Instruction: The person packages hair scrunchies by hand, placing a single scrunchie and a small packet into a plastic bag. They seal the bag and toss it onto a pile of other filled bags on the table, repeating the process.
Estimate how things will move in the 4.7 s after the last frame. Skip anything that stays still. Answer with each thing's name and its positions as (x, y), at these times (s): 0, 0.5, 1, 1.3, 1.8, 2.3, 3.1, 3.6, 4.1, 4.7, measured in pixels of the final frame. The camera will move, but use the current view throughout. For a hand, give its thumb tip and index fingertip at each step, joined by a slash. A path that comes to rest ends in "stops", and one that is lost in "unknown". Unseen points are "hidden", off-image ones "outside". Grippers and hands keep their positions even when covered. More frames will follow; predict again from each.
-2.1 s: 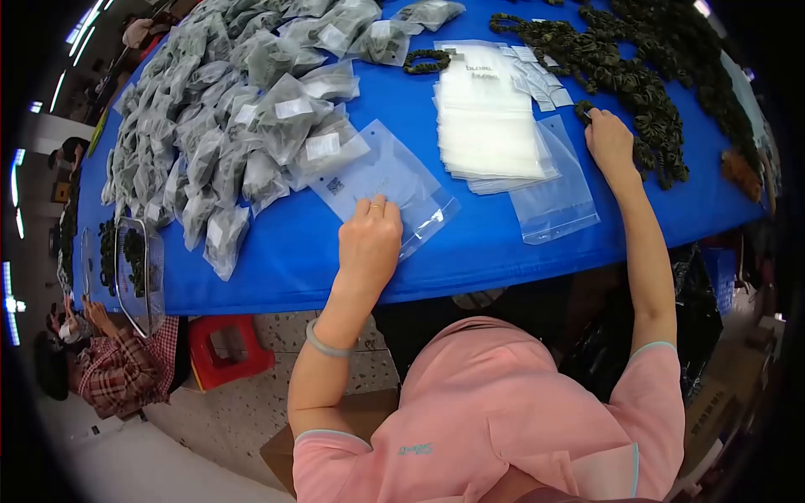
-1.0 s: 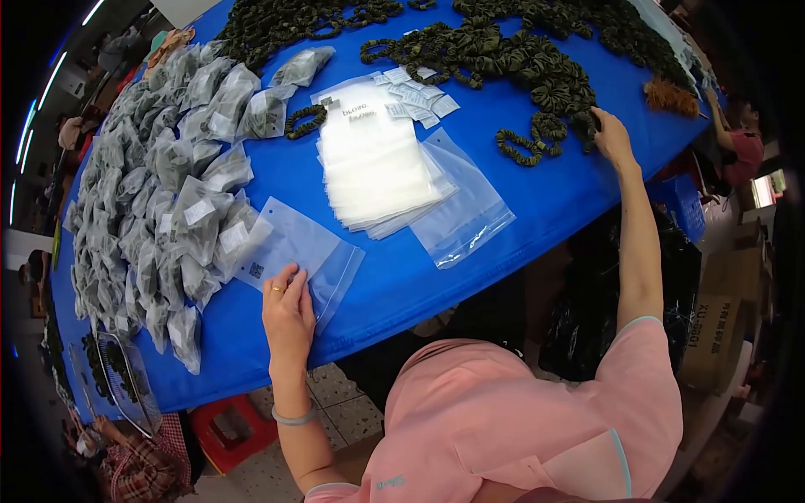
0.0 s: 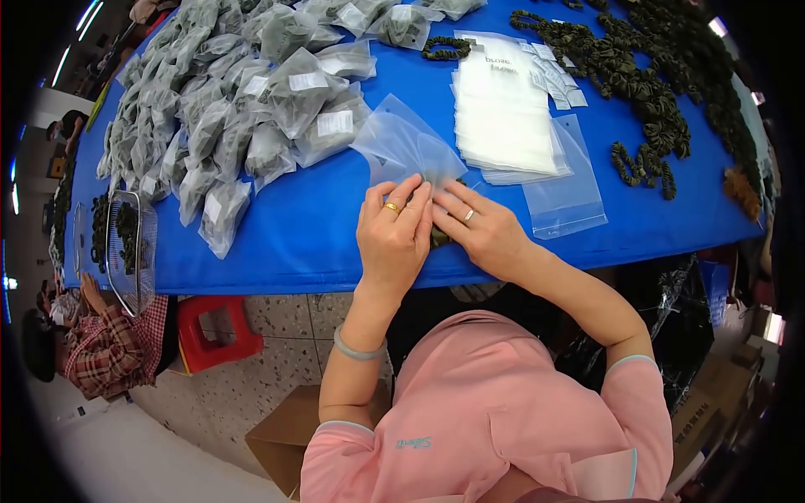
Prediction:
frosted plastic bag: (407, 151) (365, 148) (391, 192) (418, 215) (421, 210) (422, 210) (420, 214) (420, 209) (419, 209) (454, 247)
large dark green scrunchie: (438, 226) (384, 181) (397, 193) (418, 200) (409, 191) (411, 195) (410, 206) (410, 202) (411, 203) (454, 228)
small white packet: (461, 209) (438, 196) (415, 185) (436, 196) (429, 183) (431, 185) (430, 198) (429, 194) (431, 197) (474, 238)
left hand: (422, 205)/(428, 187) (374, 221)/(369, 226) (401, 269)/(397, 280) (417, 287)/(414, 298) (416, 286)/(421, 290) (413, 276)/(425, 289) (414, 275)/(424, 288) (413, 275)/(425, 287) (417, 273)/(427, 286) (390, 286)/(391, 284)
right hand: (452, 220)/(434, 196) (402, 194)/(375, 170) (427, 245)/(402, 214) (433, 222)/(431, 175) (439, 277)/(435, 269) (429, 286)/(426, 285) (432, 290)/(432, 286) (436, 290)/(435, 284) (434, 289)/(436, 290) (684, 295)/(692, 280)

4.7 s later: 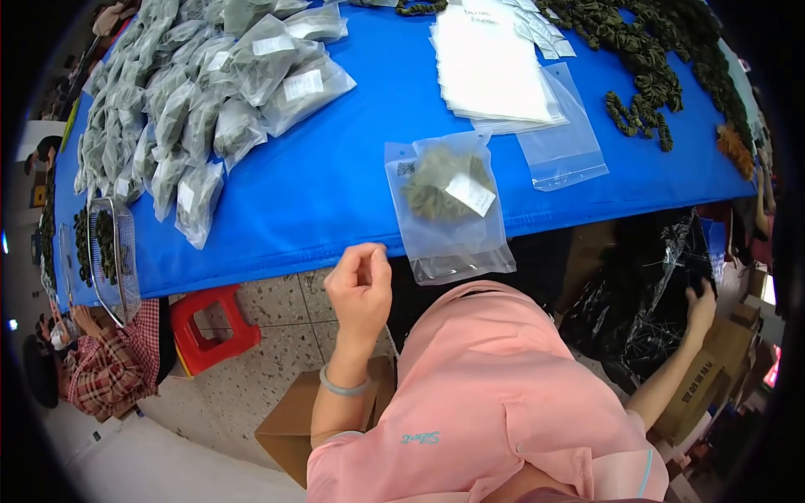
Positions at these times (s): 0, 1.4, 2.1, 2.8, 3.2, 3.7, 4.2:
frosted plastic bag: (449, 205) (450, 202) (468, 189) (192, 45) hidden hidden hidden
large dark green scrunchie: (447, 185) (451, 193) (465, 188) hidden hidden hidden hidden
small white packet: (470, 194) (480, 212) (490, 216) hidden hidden hidden hidden
small white packet: hidden hidden hidden (550, 11) (629, 84) (642, 84) (652, 84)
thin dark green scrunchie: (620, 113) (620, 113) (620, 113) (620, 113) (620, 113) (618, 98) (660, 162)
left hand: (382, 254)/(383, 253) (424, 240)/(420, 248) (484, 226)/(483, 181) (200, 37)/(177, 24) (447, 31)/(458, 3) (474, 35)/(474, 34) (472, 36)/(470, 37)
right hand: (692, 248)/(699, 233) (501, 217)/(504, 220) (585, 155)/(580, 130) (556, 35)/(553, 25) (627, 93)/(632, 69) (626, 117)/(626, 93) (663, 83)/(658, 76)

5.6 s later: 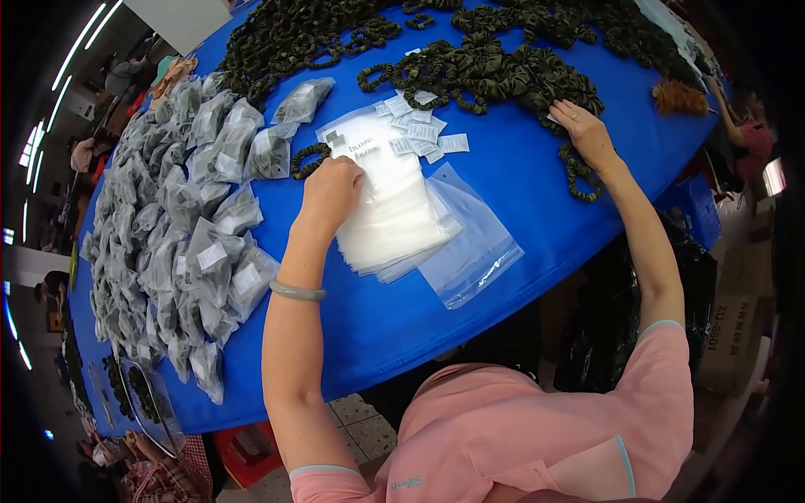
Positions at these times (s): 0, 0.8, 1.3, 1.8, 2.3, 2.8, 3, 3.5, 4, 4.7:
frosted plastic bag: (385, 189) (385, 188) (375, 191) (333, 293) (324, 294) (298, 289) (295, 293) (276, 338) (285, 335) (329, 341)
large dark green scrunchie: hidden (557, 108) (545, 116) (384, 335) (384, 319) (340, 312) (332, 318) (283, 339) (294, 334) (321, 328)
small white packet: (555, 117) (554, 134) (506, 218) (410, 353) (393, 331) (346, 328) (337, 334) (288, 352) (288, 343) (318, 341)
left hand: (350, 183)/(353, 179) (354, 180)/(355, 179) (343, 177)/(339, 180) (361, 331)/(358, 331) (362, 333)/(358, 331) (343, 347)/(337, 348) (340, 352)/(329, 351) (326, 374)/(292, 363) (311, 359)/(257, 347) (333, 387)/(340, 394)
right hand: (567, 120)/(551, 102) (565, 146)/(554, 125) (561, 121)/(557, 100) (421, 350)/(406, 349) (403, 336)/(388, 329) (364, 328)/(342, 319) (351, 331)/(330, 321) (321, 354)/(293, 349) (351, 336)/(332, 315) (364, 339)/(360, 322)

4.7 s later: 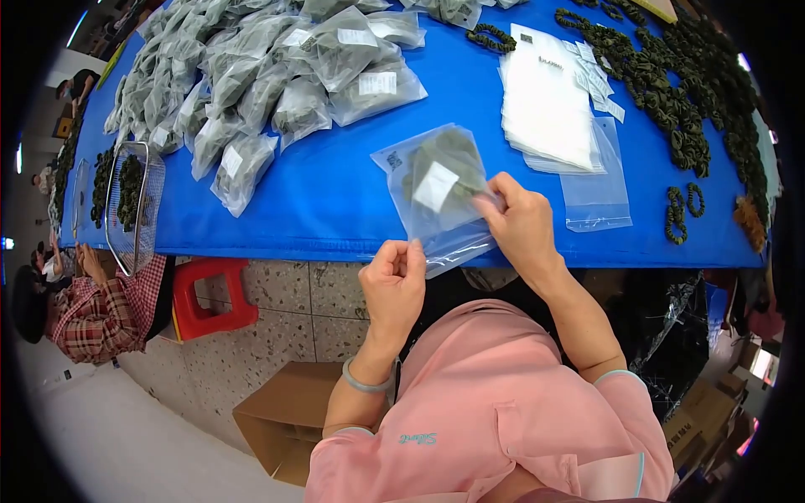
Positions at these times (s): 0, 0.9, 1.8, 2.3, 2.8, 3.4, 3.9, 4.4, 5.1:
frosted plastic bag: (440, 195) (469, 207) (466, 205) (467, 208) (484, 222) (482, 211) (485, 210) (475, 203) (482, 198)
large dark green scrunchie: (443, 176) (472, 192) (471, 192) (471, 194) (491, 208) (489, 204) (493, 200) (473, 185) (482, 188)
small white packet: (435, 186) (467, 212) (465, 211) (464, 208) (477, 238) (485, 245) (499, 236) (488, 198) (487, 198)
left hand: (420, 247)/(421, 260) (449, 266)/(457, 281) (439, 265)/(452, 284) (448, 261)/(456, 278) (431, 259)/(435, 245) (464, 274)/(472, 257) (483, 272)/(490, 247) (476, 250)/(489, 243) (457, 230)/(455, 238)
right hand: (480, 212)/(488, 192) (465, 281)/(465, 284) (466, 283)/(462, 280) (514, 286)/(522, 289) (653, 269)/(657, 251) (503, 258)/(493, 252) (515, 246)/(507, 241) (554, 221)/(547, 207) (525, 220)/(526, 219)

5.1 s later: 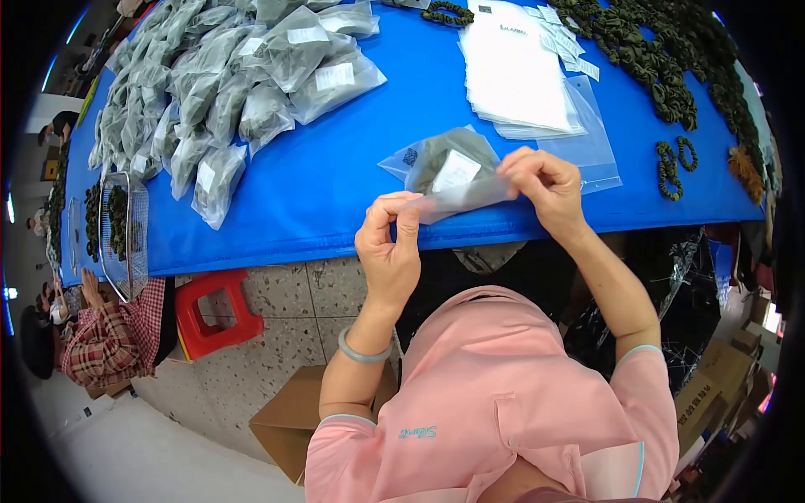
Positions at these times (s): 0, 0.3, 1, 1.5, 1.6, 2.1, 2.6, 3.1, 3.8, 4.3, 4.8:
frosted plastic bag: (450, 174) (456, 186) (459, 180) (301, 81) (232, 42) (199, 62) hidden hidden hidden hidden hidden
large dark green scrunchie: (449, 163) (461, 175) (461, 178) (301, 80) hidden hidden hidden hidden hidden hidden hidden
small white packet: (455, 174) (465, 200) hidden hidden hidden hidden hidden hidden hidden hidden hidden
frosted plastic bag: hidden hidden (514, 66) (514, 66) (514, 66) (514, 66) (514, 66) (514, 66) (517, 66) (528, 52) (438, 119)
large dark green scrunchie: hidden hidden hidden hidden hidden hidden hidden hidden (683, 102) (684, 101) (503, 186)
thin dark green scrunchie: hidden hidden (668, 159) (668, 159) (668, 159) (668, 159) (670, 151) (676, 192) stops
left hand: (427, 210)/(426, 218) (416, 212)/(421, 229) (499, 226)/(475, 172) (342, 101)/(310, 66) (247, 50)/(208, 40) (195, 49)/(162, 52) (446, 52)/(447, 14) (496, 47)/(500, 39) (506, 57)/(497, 53) (498, 49)/(498, 50) (462, 170)/(459, 163)
right hand: (500, 190)/(502, 189) (504, 178)/(505, 188) (492, 203)/(480, 174) (637, 128)/(633, 114) (619, 95)/(614, 81) (641, 85)/(641, 69) (668, 159)/(668, 146) (653, 112)/(661, 94) (657, 112)/(660, 92) (681, 113)/(681, 108) (525, 209)/(513, 176)

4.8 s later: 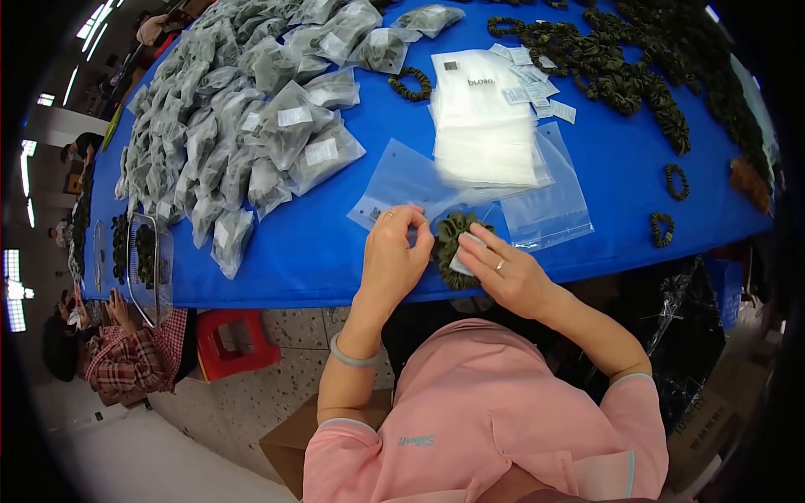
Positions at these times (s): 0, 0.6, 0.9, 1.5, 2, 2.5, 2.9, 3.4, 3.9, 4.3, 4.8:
frosted plastic bag: (405, 189) (396, 177) (376, 179) (331, 203) (332, 211) (365, 240) (373, 235) (388, 239) (387, 235) (400, 243) (403, 253)
large dark green scrunchie: (459, 249) (434, 216) (398, 223) (336, 197) (342, 206) (370, 245) (369, 222) (388, 231) (387, 228) (393, 229) (403, 240)
small white packet: (465, 255) (421, 235) (399, 225) hidden hidden (375, 258) (376, 230) (391, 236) (391, 236) (394, 233) (403, 247)
left hand: (424, 235)/(420, 231) (423, 240)/(428, 236) (381, 257)/(367, 242) (360, 259)/(339, 249) (354, 261)/(347, 251) (364, 281)/(359, 279) (369, 284)/(365, 281) (388, 300)/(396, 307) (378, 294)/(388, 310) (381, 286)/(394, 302) (384, 293)/(390, 284)
right hand: (483, 267)/(466, 241) (445, 249)/(426, 225) (415, 245)/(396, 215) (352, 221)/(328, 198) (367, 242)/(345, 212) (399, 293)/(373, 275) (416, 243)/(416, 197) (408, 303)/(405, 298) (391, 303)/(391, 301) (568, 257)/(570, 256) (501, 277)/(480, 266)

